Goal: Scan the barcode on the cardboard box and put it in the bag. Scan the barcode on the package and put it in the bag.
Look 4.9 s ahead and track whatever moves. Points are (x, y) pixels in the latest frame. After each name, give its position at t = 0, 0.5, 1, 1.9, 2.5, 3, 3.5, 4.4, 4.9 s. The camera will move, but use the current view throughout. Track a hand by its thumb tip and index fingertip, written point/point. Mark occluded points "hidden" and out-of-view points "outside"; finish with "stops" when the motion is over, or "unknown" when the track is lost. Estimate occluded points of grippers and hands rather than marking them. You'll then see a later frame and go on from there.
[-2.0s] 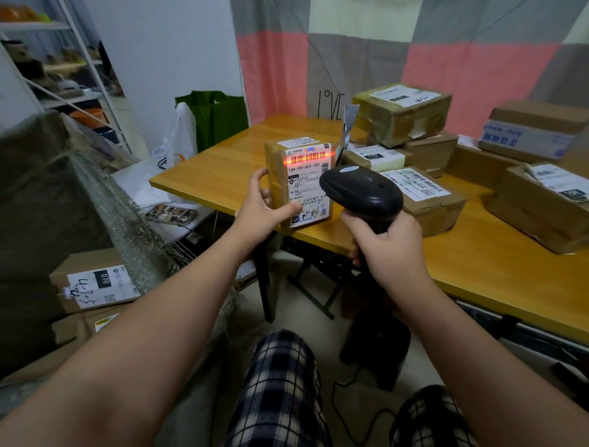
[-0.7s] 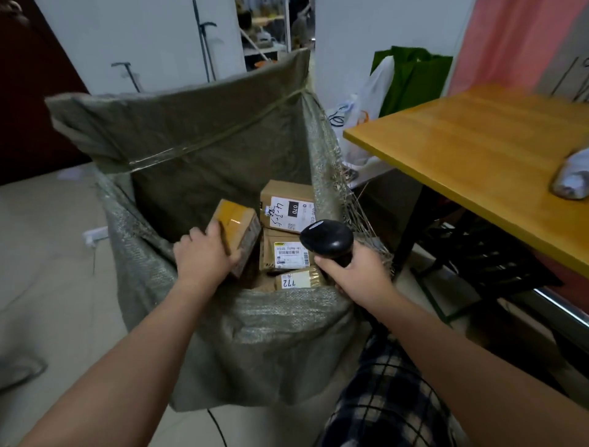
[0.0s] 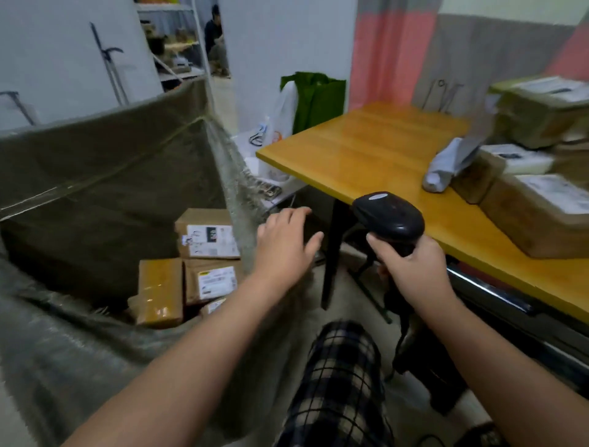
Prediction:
black barcode scanner: (391, 223) (554, 227) (527, 217) (505, 222) (508, 237) (437, 211) (243, 239) (408, 224) outside
pale gray plastic mailer: (451, 160) (451, 160) (399, 170) (400, 165) (408, 163) (368, 157) (119, 232) (129, 284) (129, 284)
brown box with green-marked J6-504 label: (543, 212) (543, 212) (543, 212) (543, 212) (543, 212) (543, 212) (543, 212) (543, 212) (557, 217)
left hand: (319, 228)/(307, 203) (488, 165)/(446, 139) (384, 142)/(382, 148) (378, 166)/(379, 165) (386, 177)/(381, 184) (341, 171)/(338, 172) (93, 252)/(85, 256) (332, 232)/(327, 219) outside/(581, 187)
right hand: (369, 234)/(377, 231) (518, 231)/(536, 223) (495, 219)/(506, 216) (475, 220)/(463, 234) (478, 230)/(459, 252) (409, 222)/(408, 234) (229, 258)/(237, 259) (386, 236)/(392, 238) outside

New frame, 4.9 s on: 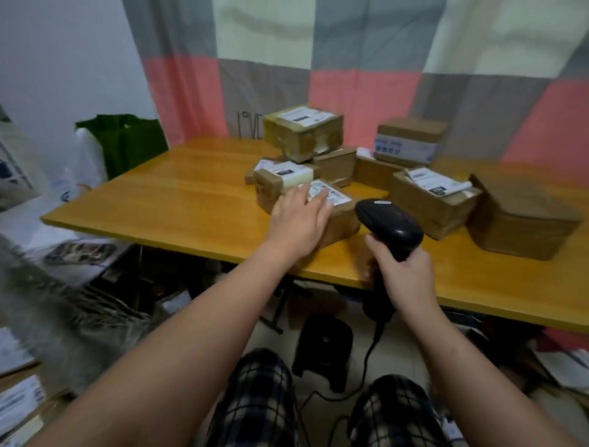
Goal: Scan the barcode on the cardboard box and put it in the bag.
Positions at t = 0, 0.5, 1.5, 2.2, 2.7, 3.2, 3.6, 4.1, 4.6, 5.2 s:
black barcode scanner: (391, 229) (378, 217) (341, 236) (339, 243) (342, 258) (288, 259) (59, 324) outside outside (34, 321)
brown box with green-marked J6-504 label: (331, 210) (322, 227) (285, 210) (286, 210) (282, 208) (239, 215) outside outside outside hidden
large gray-green woven sack: (51, 327) (51, 327) (51, 327) (51, 327) (51, 327) (51, 327) (51, 327) (51, 327) hidden outside
left hand: (329, 203)/(324, 188) (319, 211)/(286, 202) (278, 238)/(246, 201) (277, 238)/(245, 200) (277, 237)/(242, 201) (230, 252)/(187, 216) outside outside outside outside
right hand: (366, 235)/(370, 237) (354, 214)/(362, 208) (320, 252)/(324, 256) (317, 257)/(320, 264) (321, 273)/(323, 290) (260, 287)/(268, 273) (23, 389)/(30, 341) outside outside (38, 359)/(27, 316)

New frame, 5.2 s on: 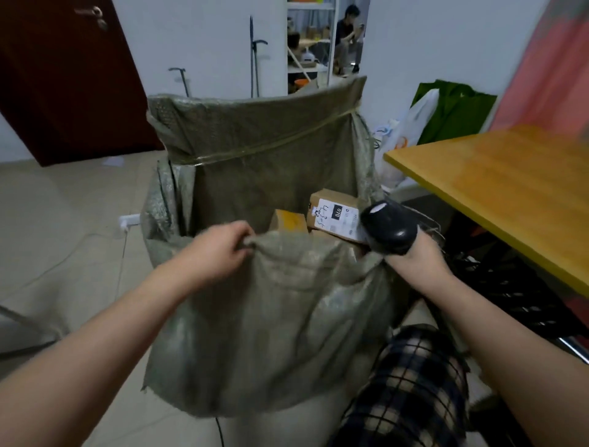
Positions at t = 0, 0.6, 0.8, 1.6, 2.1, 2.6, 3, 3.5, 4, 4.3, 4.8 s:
black barcode scanner: (390, 228) (431, 192) (410, 257) outside outside outside outside outside outside outside outside
large gray-green woven sack: (267, 249) (280, 251) (282, 262) (508, 226) stops
left hand: (254, 250)/(251, 236) (301, 205)/(292, 212) (312, 269)/(302, 272) (573, 259)/(548, 259) outside outside outside outside outside outside outside
right hand: (381, 253)/(386, 221) (394, 234)/(410, 201) (393, 290)/(400, 261) outside outside outside outside outside outside outside outside

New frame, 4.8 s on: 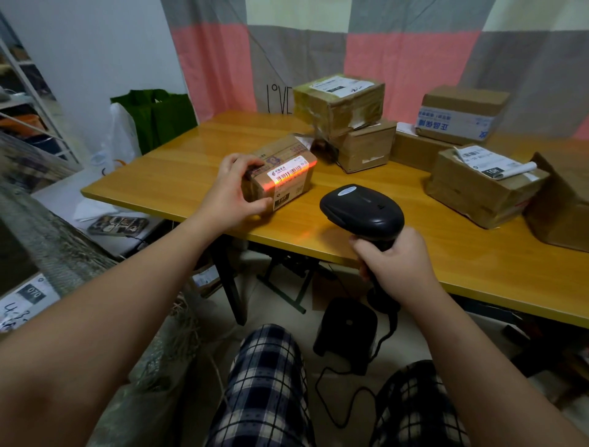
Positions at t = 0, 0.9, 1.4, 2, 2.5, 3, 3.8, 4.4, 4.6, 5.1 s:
black barcode scanner: (365, 217) (161, 279) (167, 302) (195, 288) (357, 185) (423, 122) (351, 166) (342, 167) (284, 186) (44, 298)
small brown box with 150 label: (280, 172) (31, 303) (36, 396) (53, 346) hidden hidden hidden hidden hidden hidden
olive taped box with 010 label: (339, 103) (339, 103) (339, 103) (339, 103) (339, 103) (336, 109) (300, 159) (292, 157) (237, 171) outside
large gray-green woven sack: (55, 267) (55, 267) outside outside (11, 260) stops
left hand: (269, 200)/(261, 161) (81, 336)/(19, 311) (53, 393)/(39, 348) (92, 329)/(76, 302) (280, 193)/(272, 173) (334, 88)/(311, 115) (289, 202)/(268, 155) (279, 201)/(253, 155) (228, 226)/(184, 176) outside
right hand: (349, 239)/(355, 249) (141, 311)/(160, 279) (167, 337)/(172, 297) (195, 323)/(196, 280) (328, 199)/(342, 189) (395, 133)/(401, 134) (329, 178)/(337, 188) (319, 181)/(328, 194) (267, 207)/(277, 218) (36, 328)/(44, 314)

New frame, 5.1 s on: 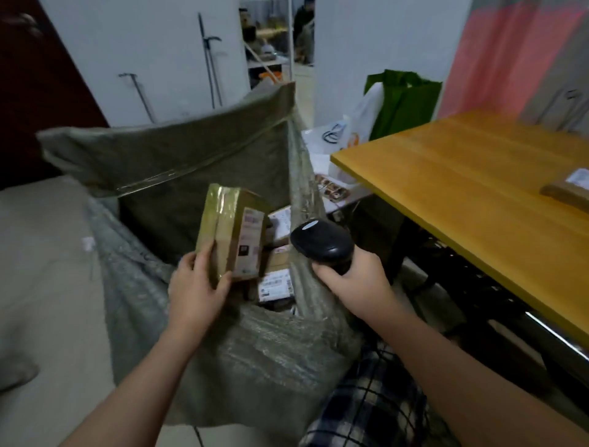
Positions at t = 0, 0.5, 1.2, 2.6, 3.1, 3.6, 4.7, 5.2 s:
black barcode scanner: (324, 244) (314, 272) (351, 282) (460, 275) outside outside outside outside
olive taped box with 010 label: (232, 232) (258, 271) (277, 296) (257, 282) hidden hidden hidden hidden
small flat cardboard box: (571, 188) (571, 188) (571, 188) (571, 188) (571, 188) (583, 205) outside (581, 301)
large gray-green woven sack: (212, 272) (212, 272) (217, 278) (320, 216) stops
left hand: (229, 274)/(206, 238) (240, 298)/(241, 264) (256, 304)/(265, 280) (374, 253)/(372, 246) outside outside/(584, 222) outside outside/(567, 283)
right hand: (312, 263)/(320, 256) (303, 296)/(316, 278) (348, 314)/(355, 283) (431, 286)/(448, 270) outside outside outside outside

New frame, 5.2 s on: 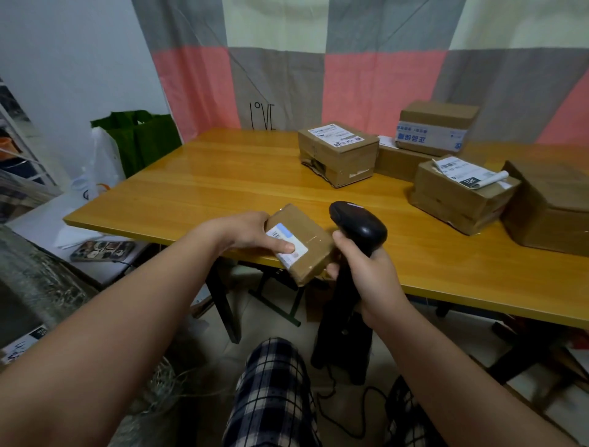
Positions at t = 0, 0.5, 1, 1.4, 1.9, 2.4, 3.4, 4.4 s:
black barcode scanner: (359, 229) (331, 238) (333, 247) (334, 250) (255, 258) (42, 347) (439, 197) (376, 145)
small flat cardboard box: (299, 242) (268, 191) (274, 192) (271, 197) (220, 203) outside hidden hidden
brown box with torn side: (338, 154) (338, 154) (338, 154) (338, 154) (338, 154) (338, 154) (338, 154) (339, 188)
left hand: (299, 252)/(283, 237) (248, 216)/(251, 219) (256, 212)/(256, 213) (252, 215)/(248, 217) (187, 245)/(179, 237) outside (346, 208)/(337, 189) (320, 163)/(295, 152)
right hand: (335, 229)/(342, 225) (313, 255)/(321, 260) (316, 265)/(324, 266) (317, 268)/(325, 271) (239, 285)/(248, 277) (26, 376)/(46, 360) (408, 205)/(412, 212) (356, 154)/(358, 160)

